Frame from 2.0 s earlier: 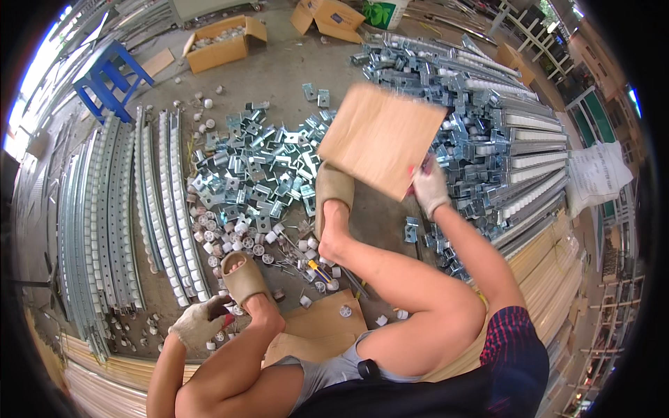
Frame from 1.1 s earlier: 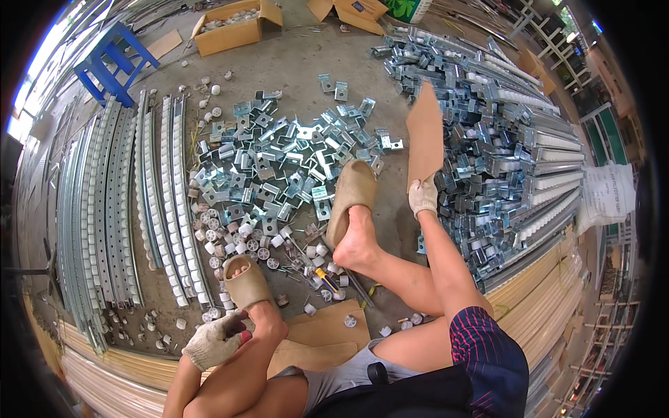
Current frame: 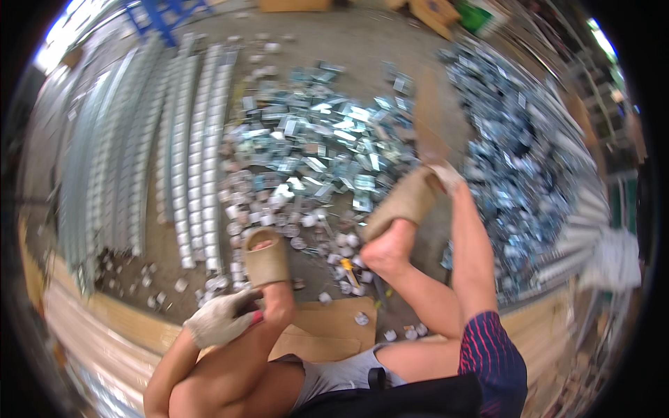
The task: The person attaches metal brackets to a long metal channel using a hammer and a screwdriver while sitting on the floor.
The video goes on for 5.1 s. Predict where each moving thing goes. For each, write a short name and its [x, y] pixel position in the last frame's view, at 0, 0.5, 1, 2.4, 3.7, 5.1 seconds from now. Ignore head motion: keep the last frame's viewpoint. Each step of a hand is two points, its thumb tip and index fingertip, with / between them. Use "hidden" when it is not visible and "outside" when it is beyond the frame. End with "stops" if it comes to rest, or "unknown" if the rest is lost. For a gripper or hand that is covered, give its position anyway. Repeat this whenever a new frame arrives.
brown cardboard sheet: [430, 117] [474, 140] [469, 192] [455, 186] stops
long metal channel with white rollers: [181, 159] [181, 159] [181, 159] [181, 159] [190, 140] [215, 296]
left hand: [259, 317]/[261, 293] [276, 315]/[280, 289] [279, 310]/[279, 284] [287, 336]/[294, 310] [200, 235]/[191, 238] [171, 399]/[155, 384]
right hand: [423, 164]/[421, 161] [450, 173]/[447, 167] [441, 213]/[437, 215] [406, 263]/[400, 264] [368, 279]/[364, 278] [384, 211]/[394, 197]

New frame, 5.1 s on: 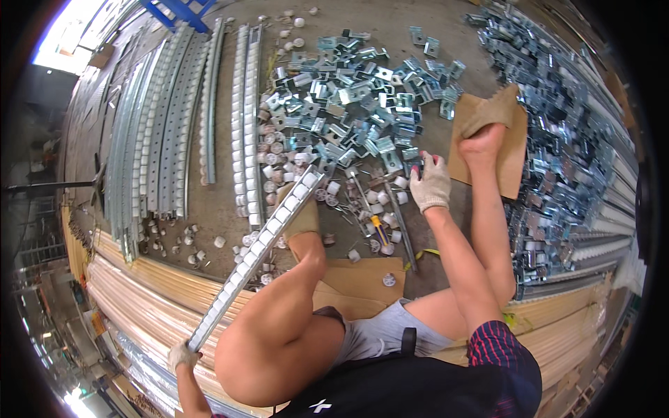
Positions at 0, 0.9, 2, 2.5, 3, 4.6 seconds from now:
long metal channel with white rollers: [254, 256] [239, 244] [265, 252] [259, 242] [262, 244] [271, 233]
shiny metal bracket: [415, 167] [388, 198] [373, 195] [368, 213] [371, 213] [371, 190]
hammer with metal handle: [399, 217] [399, 217] [399, 217] [399, 217] [399, 217] [416, 203]
left hand: [203, 355]/[190, 341] [317, 198]/[299, 188] [350, 228]/[339, 209] [350, 230]/[343, 208] [359, 226]/[354, 203] [351, 211]/[344, 180]
right hand: [416, 168]/[425, 155] [404, 189]/[403, 183] [383, 170]/[376, 171] [382, 190]/[379, 193] [379, 190]/[375, 196] [429, 219]/[418, 225]

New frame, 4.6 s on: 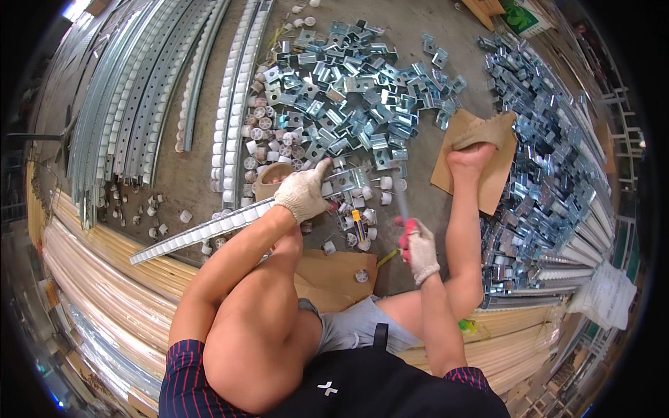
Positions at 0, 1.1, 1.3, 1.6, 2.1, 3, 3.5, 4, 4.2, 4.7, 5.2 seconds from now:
long metal channel with white rollers: [243, 217] [235, 218] [243, 214] [168, 187] [134, 82] [226, 242] [228, 248] [227, 251] stops
shiny metal bracket: [348, 181] [328, 177] [337, 175] [300, 150] hidden hidden hidden hidden hidden hidden hidden
shiny metal bracket: [399, 167] [399, 167] [399, 167] [399, 167] [369, 156] [372, 178] [326, 201] [323, 200] stops
left hand: [323, 200]/[319, 167] [388, 346]/[396, 278] [401, 349]/[414, 287] [392, 349]/[387, 279] [119, 189]/[111, 165] [251, 252]/[235, 216] [311, 219]/[298, 194] [309, 224]/[300, 200] [309, 225]/[299, 201] [314, 232]/[307, 202] [314, 229]/[314, 203]
right hand: [405, 218]/[393, 222] [402, 229]/[410, 220] [398, 227]/[411, 216] [391, 181]/[399, 163] [369, 152]/[376, 138] [376, 182]/[388, 164] [334, 195]/[338, 192] [339, 181]/[335, 185] [340, 180]/[335, 183] [327, 177]/[327, 180] [331, 192]/[329, 193]

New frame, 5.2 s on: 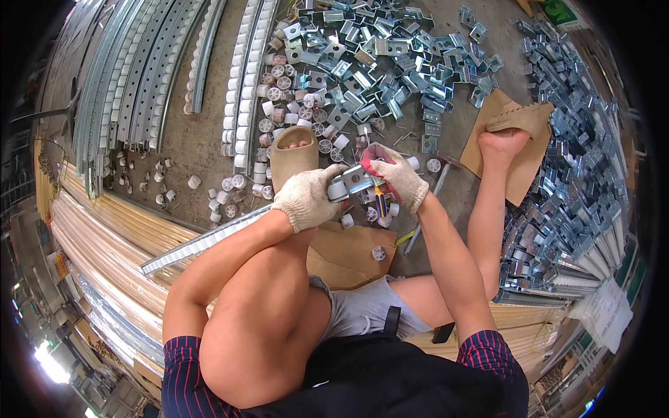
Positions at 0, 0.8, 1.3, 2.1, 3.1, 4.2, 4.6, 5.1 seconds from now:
long metal channel with white rollers: [246, 223] [244, 223] [242, 223] [243, 225] [238, 214] [238, 215] [232, 215] [229, 216]
shiny metal bracket: [358, 179] [353, 191] [354, 182] [357, 188] [404, 164] [414, 156] stops
hammer with metal handle: [436, 190] [436, 190] [436, 190] [436, 190] [436, 190] [360, 184] [358, 172] [394, 184]
left hand: [343, 202]/[345, 174] [338, 206]/[338, 178] [339, 205]/[338, 174] [341, 209]/[341, 179] [329, 190]/[323, 156] [324, 185]/[312, 163] [320, 185]/[308, 162] [315, 189]/[300, 168]
right hand: [365, 165]/[363, 165] [368, 173]/[365, 176] [369, 160]/[364, 160] [369, 167]/[362, 164] [394, 173]/[404, 168] [388, 214]/[381, 192] [392, 203]/[383, 173] [404, 213]/[402, 190]

